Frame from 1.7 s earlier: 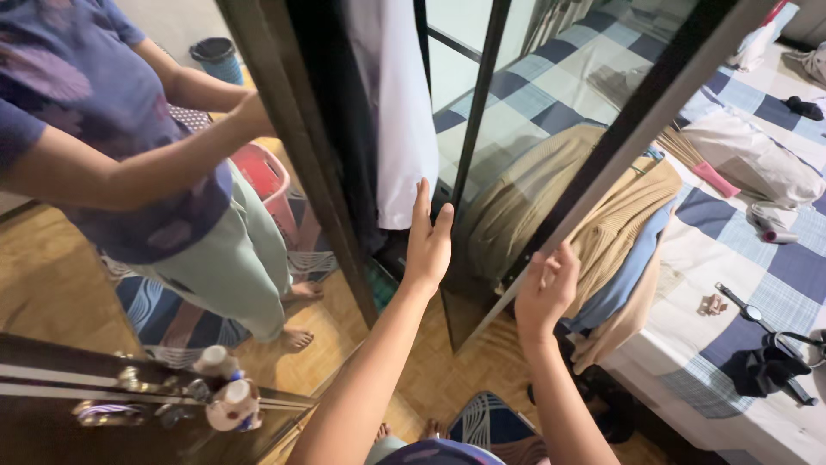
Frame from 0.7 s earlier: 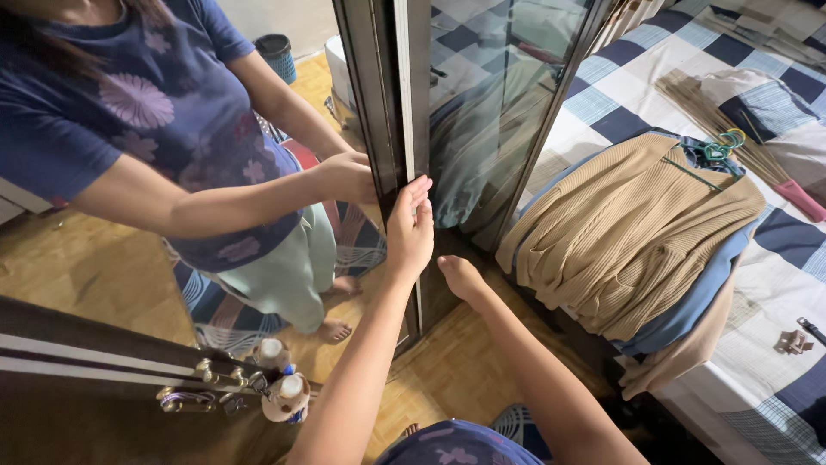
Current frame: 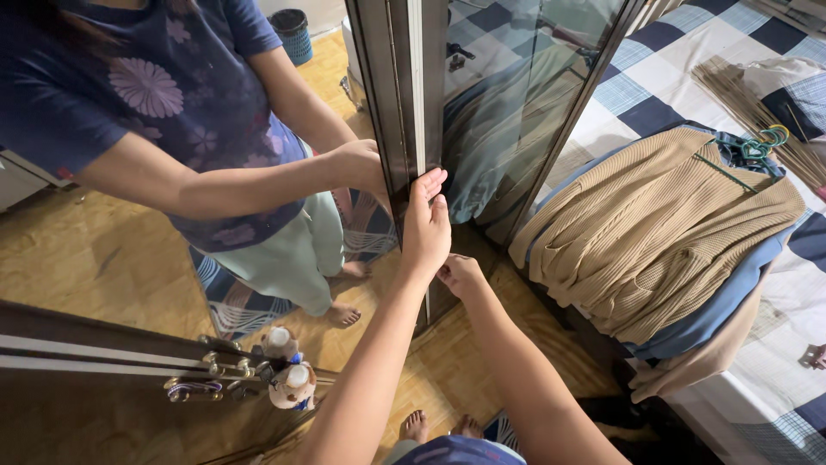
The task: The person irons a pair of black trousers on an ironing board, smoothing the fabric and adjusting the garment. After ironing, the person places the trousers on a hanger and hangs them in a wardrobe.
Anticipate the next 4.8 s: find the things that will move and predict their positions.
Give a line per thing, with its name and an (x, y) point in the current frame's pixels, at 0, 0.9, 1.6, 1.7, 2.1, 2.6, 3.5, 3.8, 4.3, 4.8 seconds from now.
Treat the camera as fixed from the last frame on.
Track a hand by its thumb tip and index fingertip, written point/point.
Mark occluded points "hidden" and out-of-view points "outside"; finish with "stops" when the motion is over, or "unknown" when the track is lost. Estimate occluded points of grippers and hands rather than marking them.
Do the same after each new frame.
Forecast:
dark-framed glass wardrobe door: (510, 136) (417, 366) stops
left hand: (440, 197)/(439, 172) (692, 404)/(713, 378) outside outside outside outside outside outside outside outside
right hand: (440, 255)/(438, 255) (652, 453)/(651, 439) outside outside outside outside unknown

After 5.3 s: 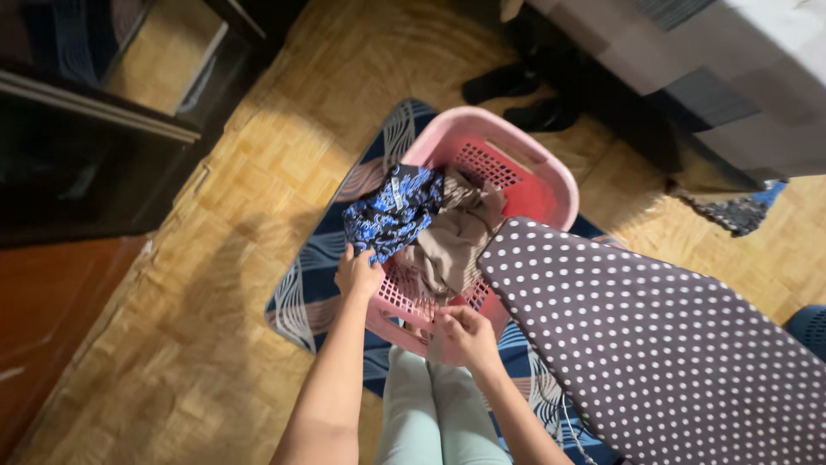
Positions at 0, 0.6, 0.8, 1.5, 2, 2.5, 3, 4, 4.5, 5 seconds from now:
black garment with blue pattern: (392, 211) (419, 204) (441, 229) (538, 339) outside (703, 435) (677, 402) (677, 429) stops
left hand: (375, 263)/(369, 248) (422, 271)/(428, 266) (446, 309)/(459, 310) (473, 345)/(489, 315) outside (731, 435)/(772, 395) (727, 432)/(739, 379) outside outside outside
right hand: (446, 317)/(441, 314) (433, 296)/(444, 266) (437, 310)/(457, 260) (671, 367)/(665, 326) outside outside outside outside outside outside

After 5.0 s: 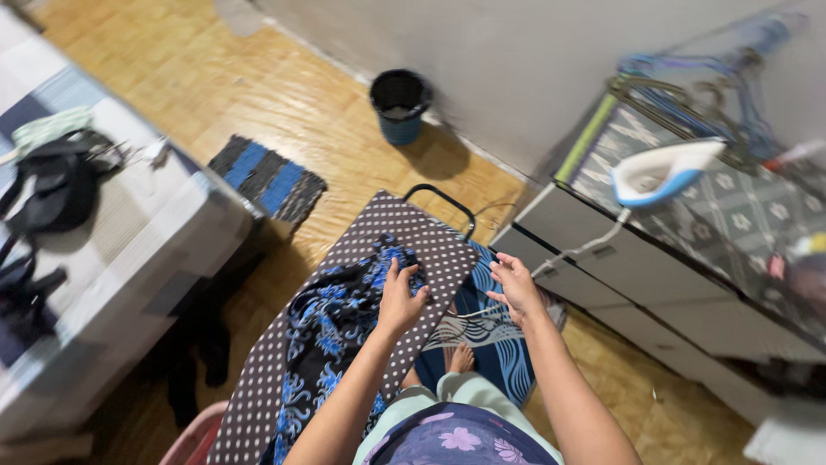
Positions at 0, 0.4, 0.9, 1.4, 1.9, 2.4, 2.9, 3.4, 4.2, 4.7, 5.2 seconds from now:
black garment with blue pattern: (336, 336) (336, 336) (336, 336) (336, 336) (336, 336) (336, 336) (336, 336) (336, 336) (320, 371) (325, 431) (335, 436)
white and blue iron: (662, 173) (662, 173) (662, 173) (667, 174) (604, 177) (450, 238) (434, 248) stops
left hand: (427, 290)/(414, 267) (486, 279)/(478, 255) (549, 236)/(537, 214) (579, 250)/(564, 230) (556, 251)/(539, 233) (443, 299)/(422, 290) (405, 329)/(383, 321) (410, 308)/(395, 299) (376, 297)/(381, 297) (380, 382)/(362, 358) (359, 408)/(344, 398)
right hand: (492, 265)/(497, 257) (564, 270)/(566, 264) (657, 215)/(682, 218) (650, 192)/(655, 188) (595, 198)/(595, 193) (459, 255)/(457, 246) (443, 271)/(443, 259) (439, 275)/(452, 253) (411, 299)/(407, 272) (386, 354)/(376, 338) (430, 414)/(409, 365)

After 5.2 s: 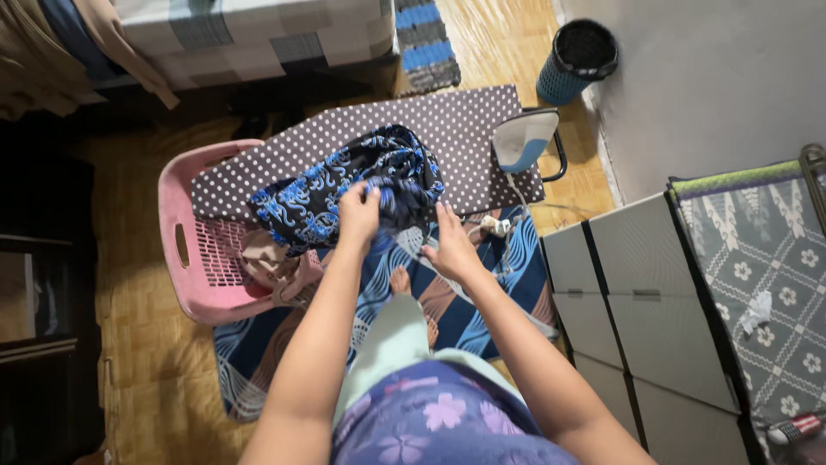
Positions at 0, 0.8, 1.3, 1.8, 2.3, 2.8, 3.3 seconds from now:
black garment with blue pattern: (355, 187) (331, 219) stops
left hand: (384, 190)/(377, 179) (422, 240)/(409, 190) (426, 242)/(412, 192) (429, 241)/(414, 191) (438, 240)/(425, 189) (443, 240)/(431, 189) unknown
right hand: (422, 247)/(441, 200) (446, 224)/(479, 172) (446, 225)/(478, 173) (447, 224)/(481, 174) (458, 222)/(493, 171) stops

